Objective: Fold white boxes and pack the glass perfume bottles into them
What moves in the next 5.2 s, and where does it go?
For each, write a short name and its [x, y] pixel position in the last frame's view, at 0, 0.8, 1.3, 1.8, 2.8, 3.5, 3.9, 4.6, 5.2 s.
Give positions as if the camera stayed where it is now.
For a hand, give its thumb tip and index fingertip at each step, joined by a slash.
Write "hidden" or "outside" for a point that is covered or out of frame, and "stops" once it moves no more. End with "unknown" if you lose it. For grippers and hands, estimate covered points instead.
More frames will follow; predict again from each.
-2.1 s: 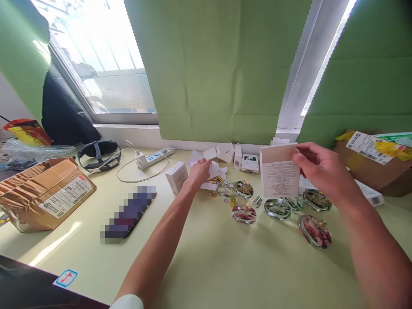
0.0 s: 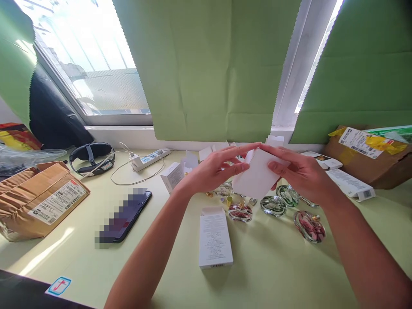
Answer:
white box with printed text: [214, 239] [214, 239] [214, 239] [214, 239] [214, 239] [214, 239] [214, 239] [237, 203] [261, 200]
plain white inner box: [257, 174] [259, 174] [253, 177] [250, 179] [260, 160] [252, 170] [259, 163] [333, 119] [299, 136]
left hand: [248, 167]/[261, 145] [253, 171]/[261, 149] [251, 168]/[258, 160] [251, 167]/[259, 158] [244, 161]/[250, 138] [246, 161]/[249, 149] [234, 166]/[232, 164] [219, 189]/[222, 186] [239, 190]/[240, 183]
right hand: [269, 165]/[258, 145] [261, 173]/[259, 159] [261, 171]/[254, 150] [258, 171]/[247, 151] [266, 163]/[259, 153] [253, 180]/[246, 164] [259, 174]/[254, 156] [329, 132]/[312, 114] [306, 140]/[289, 133]

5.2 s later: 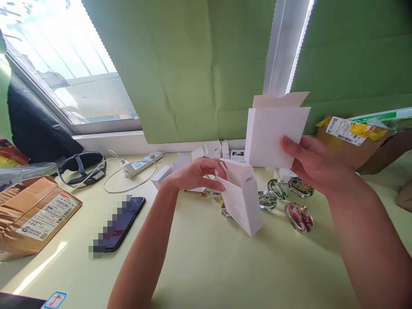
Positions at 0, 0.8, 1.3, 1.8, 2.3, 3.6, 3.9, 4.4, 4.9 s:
white box with printed text: [241, 199] [249, 199] [249, 196] [249, 191] [250, 189] [248, 184] [248, 184] [248, 183] [255, 170]
plain white inner box: [276, 133] [266, 142] [262, 146] [265, 140] [260, 137] [267, 141] [264, 139] [267, 147] [272, 149]
left hand: [223, 191]/[225, 183] [243, 194]/[244, 168] [244, 188]/[246, 163] [244, 183]/[245, 159] [247, 180]/[246, 159] [246, 175]/[242, 155] [246, 174]/[241, 152] [246, 175]/[243, 152] [242, 170]/[244, 151]
right hand: [282, 137]/[268, 130] [270, 157]/[259, 139] [267, 160]/[259, 145] [267, 156]/[260, 144] [263, 148]/[254, 147] [266, 157]/[266, 146] [261, 151]/[261, 138] [267, 166]/[265, 153] [303, 132]/[267, 130]

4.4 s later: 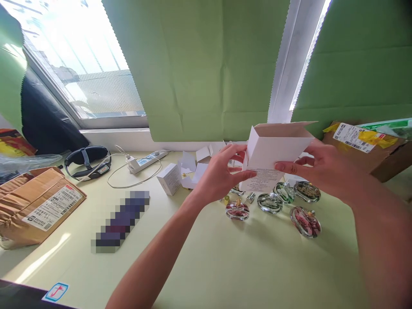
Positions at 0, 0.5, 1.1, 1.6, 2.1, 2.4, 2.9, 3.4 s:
white box with printed text: [260, 181] [269, 169] [265, 168] [270, 158] [268, 155] [263, 156] [255, 152] [260, 155]
left hand: [257, 174]/[255, 151] [253, 169]/[257, 150] [251, 168]/[258, 148] [254, 166]/[257, 144] [255, 156]/[240, 131] [259, 163]/[247, 135] [246, 154]/[240, 132] [251, 160]/[245, 134]
right hand: [278, 166]/[276, 154] [322, 132]/[280, 130] [298, 144]/[280, 127] unknown

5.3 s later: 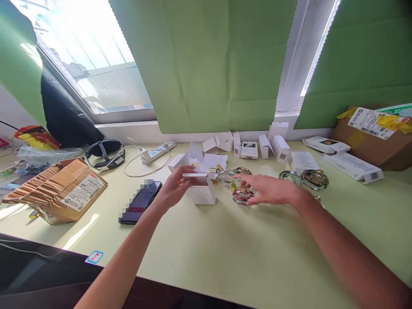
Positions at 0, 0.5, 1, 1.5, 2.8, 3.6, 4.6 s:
white box with printed text: hidden [205, 195] [207, 197] [209, 198] [202, 189] [202, 189] [216, 186]
right hand: [247, 204]/[234, 177] [250, 201]/[234, 180] [251, 202]/[234, 183] [253, 205]/[234, 181] [269, 193]/[248, 168] unknown

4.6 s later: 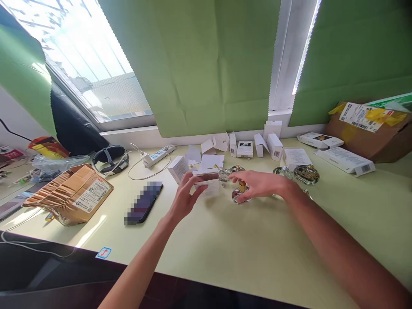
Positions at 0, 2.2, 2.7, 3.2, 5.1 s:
white box with printed text: [208, 184] [242, 167] stops
left hand: [204, 187]/[204, 182] [229, 168]/[246, 162] [229, 170]/[244, 167] [228, 170]/[245, 167] [229, 171]/[256, 166]
right hand: [238, 201]/[227, 180] [244, 185]/[240, 175] unknown

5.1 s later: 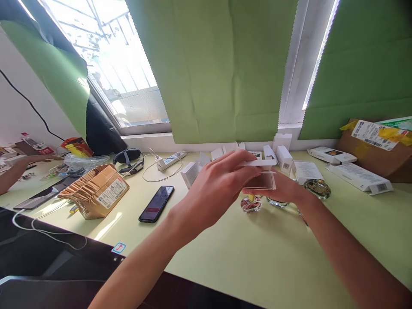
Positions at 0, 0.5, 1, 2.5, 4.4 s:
white box with printed text: [260, 178] [257, 183] [257, 178] [236, 199] [242, 195]
pink glass perfume bottle with gold cap: [251, 204] [251, 204] [251, 204] [240, 181] [241, 188]
left hand: [246, 179]/[269, 176] [247, 181]/[253, 185] [245, 174]/[256, 175] [235, 190]/[235, 182] [245, 201]/[237, 182]

